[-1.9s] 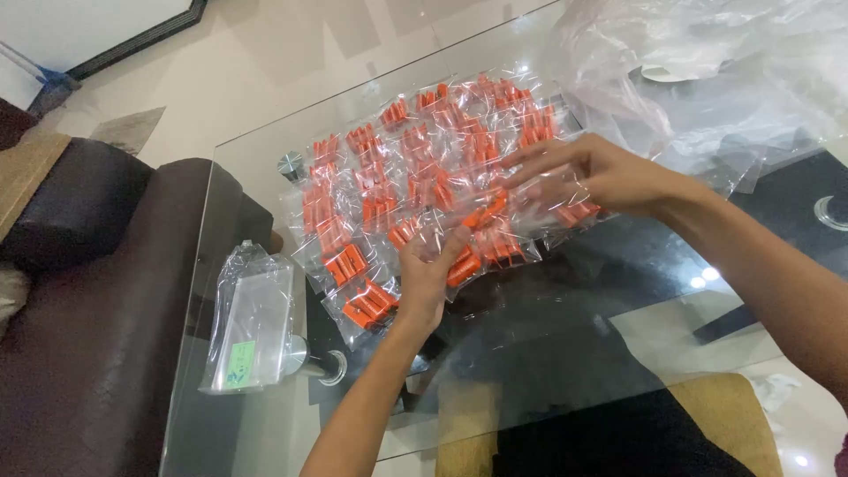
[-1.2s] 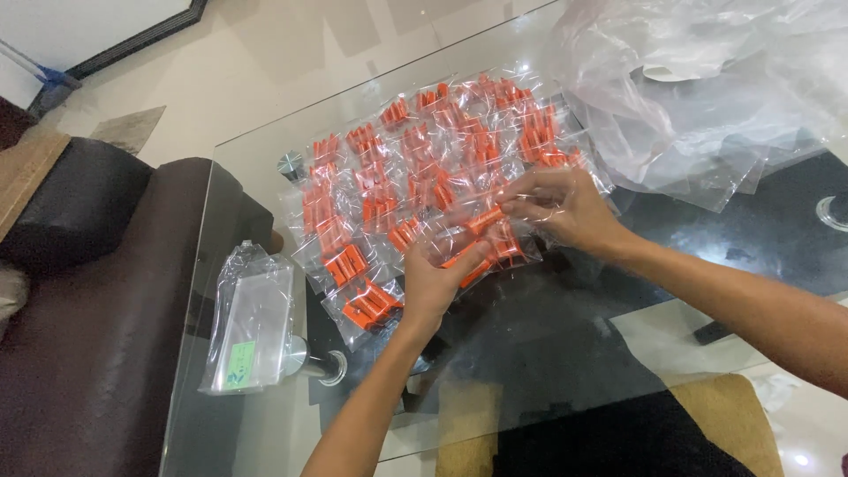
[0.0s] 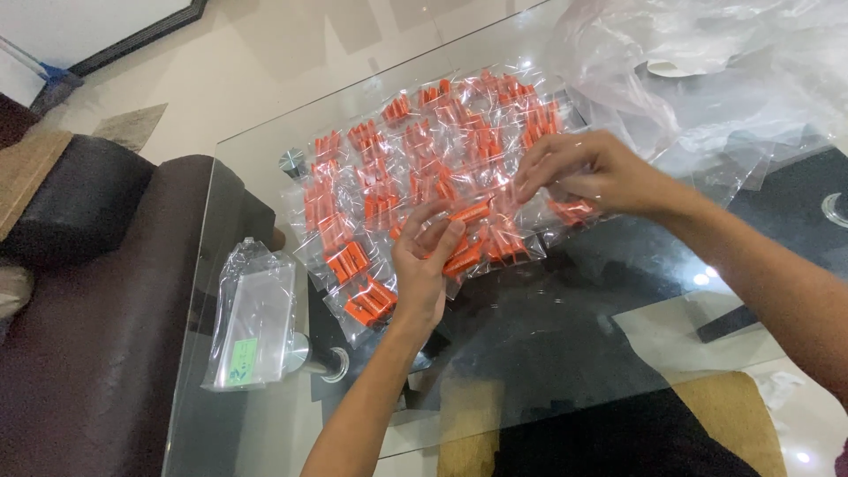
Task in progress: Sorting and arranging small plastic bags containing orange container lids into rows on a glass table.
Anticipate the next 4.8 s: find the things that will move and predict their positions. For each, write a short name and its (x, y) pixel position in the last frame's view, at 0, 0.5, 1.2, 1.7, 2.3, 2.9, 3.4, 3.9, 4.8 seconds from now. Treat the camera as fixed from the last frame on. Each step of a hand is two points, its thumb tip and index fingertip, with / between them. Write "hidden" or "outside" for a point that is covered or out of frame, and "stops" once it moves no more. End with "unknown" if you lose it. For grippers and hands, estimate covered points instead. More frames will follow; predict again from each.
clear bag of orange lids: (470, 213) (447, 202) (513, 235) (517, 250) (479, 229) (476, 234) (478, 236) (482, 238) (479, 211)
left hand: (459, 221)/(445, 200) (448, 218)/(435, 201) (501, 248)/(481, 215) (503, 245)/(492, 225) (464, 228)/(458, 219) (445, 218)/(437, 209) (462, 223)/(454, 206) (463, 222)/(456, 206) (472, 223)/(462, 200)
right hand: (543, 182)/(518, 195) (512, 194)/(505, 154) (502, 209)/(496, 163) (501, 229)/(493, 171) (494, 241)/(485, 215) (500, 234)/(493, 208) (495, 224)/(489, 212) (496, 212)/(488, 209) (506, 221)/(498, 193)

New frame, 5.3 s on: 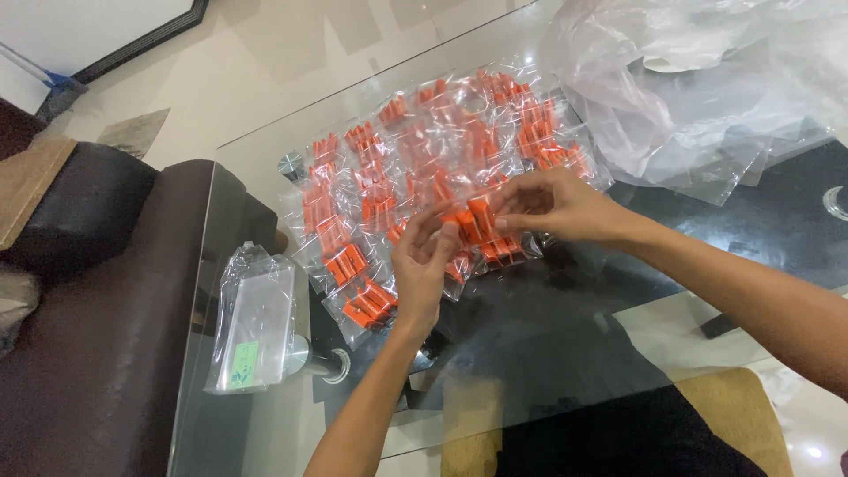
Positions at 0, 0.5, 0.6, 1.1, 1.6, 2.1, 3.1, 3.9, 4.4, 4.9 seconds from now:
clear bag of orange lids: (470, 223) (484, 235) (484, 239) (484, 243) (482, 245) (486, 227) (478, 210) (476, 216) (492, 196) (484, 193)
left hand: (457, 225)/(448, 199) (467, 229)/(458, 221) (467, 228)/(457, 226) (455, 223)/(448, 216) (438, 220)/(425, 221) (441, 219)/(437, 219) (478, 240)/(447, 203) (473, 236)/(446, 206) (401, 236)/(373, 200) (373, 320)/(365, 284)
right hand: (492, 230)/(486, 211) (490, 223)/(488, 211) (490, 224)/(486, 212) (489, 222)/(489, 212) (498, 205)/(510, 162) (501, 195)/(498, 186) (504, 222)/(499, 140) (494, 234)/(485, 169) (508, 203)/(513, 147) (495, 199)/(497, 164)

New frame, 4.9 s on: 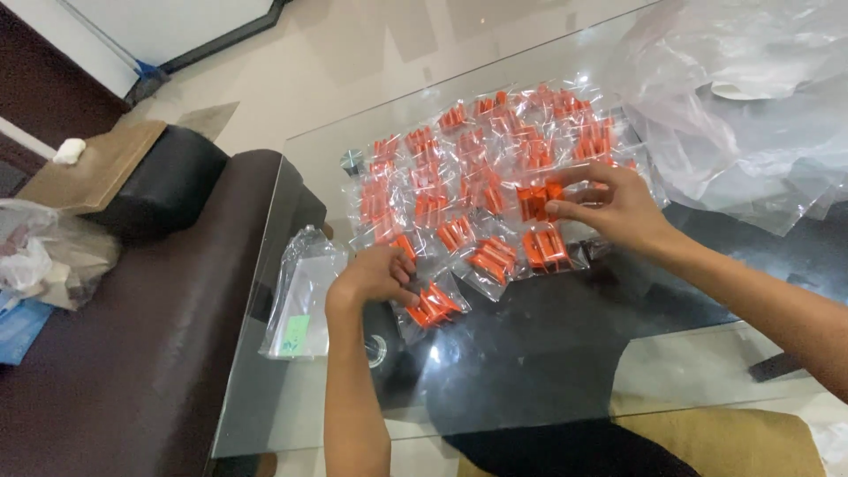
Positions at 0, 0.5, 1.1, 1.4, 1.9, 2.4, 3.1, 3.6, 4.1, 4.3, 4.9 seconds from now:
clear bag of orange lids: (538, 201) (509, 223) (548, 247) (553, 248) (546, 237) (573, 263) (607, 255) (700, 243) hidden hidden hidden
clear bag of orange lids: hidden (631, 201) (624, 218) (632, 206) (633, 176) (583, 248) (607, 244) (700, 235) (698, 235) (689, 244) (669, 255)
left hand: (416, 310)/(411, 277) (516, 236)/(482, 186) (540, 259)/(550, 243) (541, 265)/(546, 246) (541, 255)/(528, 221) (583, 285)/(562, 230) (570, 282)/(526, 222) (561, 279)/(547, 233) (560, 277)/(548, 237) (560, 277)/(551, 240) (544, 260)/(543, 246)
right hand: (549, 208)/(553, 176) (517, 234)/(514, 207) (618, 205)/(603, 169) (625, 220)/(615, 189) (646, 167)/(635, 147) (584, 256)/(582, 223) (600, 241)/(579, 197) (691, 224)/(681, 227) (719, 279)/(641, 213) (703, 279)/(637, 228) (670, 286)/(618, 228)

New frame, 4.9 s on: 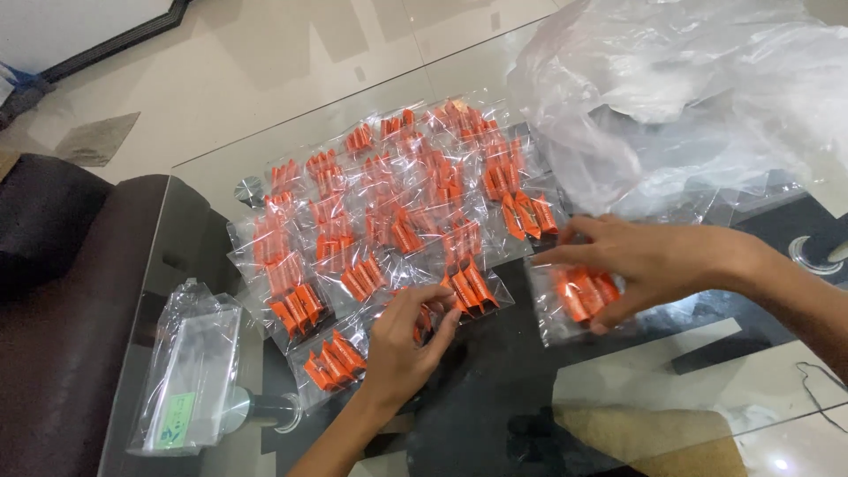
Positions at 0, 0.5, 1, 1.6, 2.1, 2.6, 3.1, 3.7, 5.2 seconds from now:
clear bag of orange lids: (586, 291) (548, 304) (554, 326) (554, 326) (554, 326) (554, 326) (558, 334) (549, 292) hidden
clear bag of orange lids: (469, 289) (469, 289) (469, 289) (436, 312) (440, 329) (454, 320) (427, 282) (446, 293) (545, 308)
left hand: (455, 312)/(451, 297) (469, 328)/(438, 261) (461, 323)/(410, 250) (411, 286)/(376, 250) (414, 291)/(376, 257) (427, 303)/(417, 289) (421, 295)/(394, 267) (446, 306)/(420, 275) (541, 359)/(473, 251)
right hand: (589, 329)/(534, 262) (545, 337)/(499, 282) (453, 260)/(455, 198) (442, 245)/(424, 187) (464, 317)/(449, 244) (467, 308)/(458, 282) (556, 349)/(538, 293) (524, 280)/(519, 265) (581, 347)/(498, 270)

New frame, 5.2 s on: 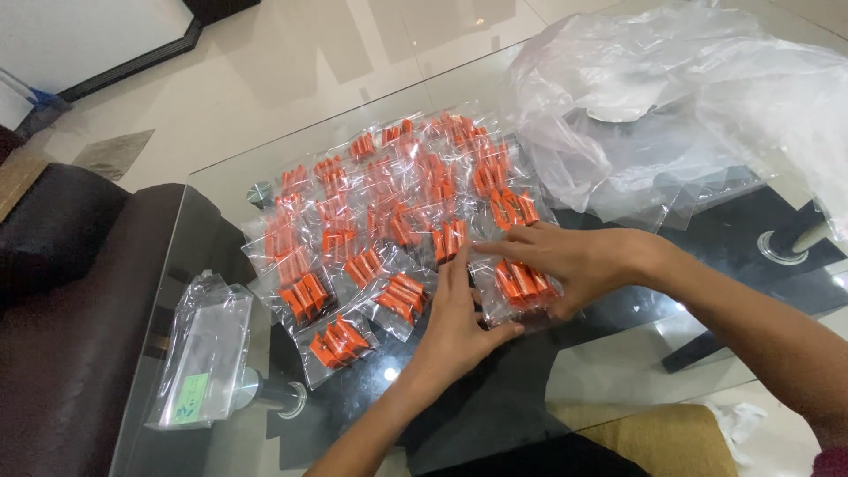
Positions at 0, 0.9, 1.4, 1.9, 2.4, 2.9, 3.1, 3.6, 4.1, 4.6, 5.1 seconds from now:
clear bag of orange lids: (513, 208) (514, 212) (506, 183) (487, 267) (521, 253) (515, 264) (508, 261) (511, 279) stops
clear bag of orange lids: (490, 172) (490, 172) (490, 172) (490, 172) (490, 172) (490, 172) (490, 172) (490, 176) (506, 133) (516, 277) (515, 273)
left hand: (523, 333)/(464, 240) (430, 272)/(401, 214) (429, 267)/(422, 247) (472, 300)/(474, 281) (474, 293)/(460, 245) (443, 269)/(431, 247) (467, 296)/(450, 247) (412, 254)/(403, 236) (431, 268)/(420, 252) (504, 357)/(494, 288) (508, 358)/(491, 273)
right hand: (558, 321)/(486, 257) (515, 208)/(502, 177) (512, 192)/(504, 179) (492, 272)/(471, 229) (517, 309)/(479, 232) (514, 317)/(470, 249) (514, 329)/(472, 253) (491, 168)/(484, 149) (491, 158)/(490, 113) (502, 275)/(483, 245) (533, 366)/(486, 278)

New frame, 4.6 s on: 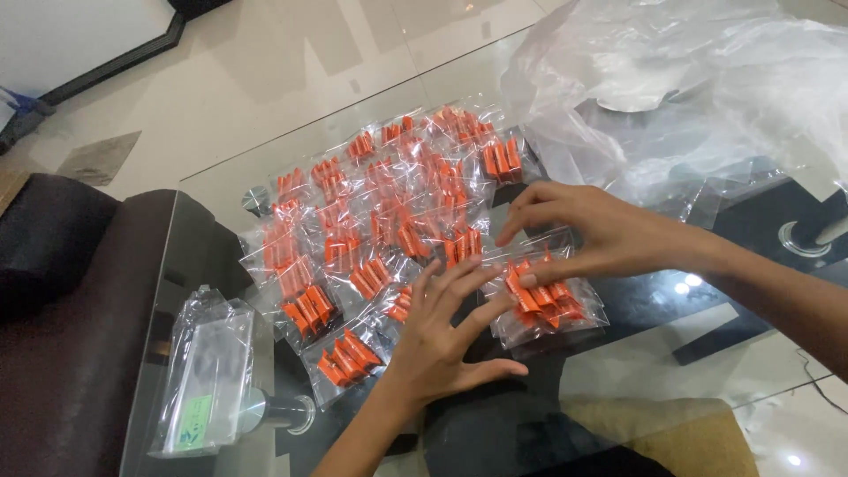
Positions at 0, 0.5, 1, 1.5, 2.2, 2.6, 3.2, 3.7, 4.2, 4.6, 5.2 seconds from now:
clear bag of orange lids: (535, 284) (537, 282) (566, 252) (607, 200) (585, 204) (592, 200) (594, 179) stops
clear bag of orange lids: (462, 248) (462, 248) (462, 248) (462, 248) (462, 248) (462, 248) (455, 253) (474, 288) (489, 329) (490, 320) (483, 338)
clear bag of orange lids: (401, 306) (401, 306) (401, 306) (401, 306) (401, 306) (401, 306) (401, 306) (388, 316) (389, 283) (417, 294) (475, 311)
left hand: (527, 371)/(514, 298) (530, 370)/(512, 283) (555, 306)/(545, 250) (585, 270)/(575, 191) (445, 267)/(426, 228) (434, 284)/(405, 243) (406, 318)/(372, 272) (372, 315)/(370, 296) (362, 277)/(364, 267) (389, 289)/(391, 280) (436, 316)/(417, 280)
right hand: (523, 284)/(498, 251) (560, 382)/(506, 288) (579, 296)/(539, 244) (613, 253)/(580, 186) (585, 234)/(543, 186) (588, 258)/(545, 179) (459, 257)/(440, 213) (469, 308)/(463, 263) (465, 303)/(446, 243) (500, 356)/(470, 282) (491, 321)/(469, 268)

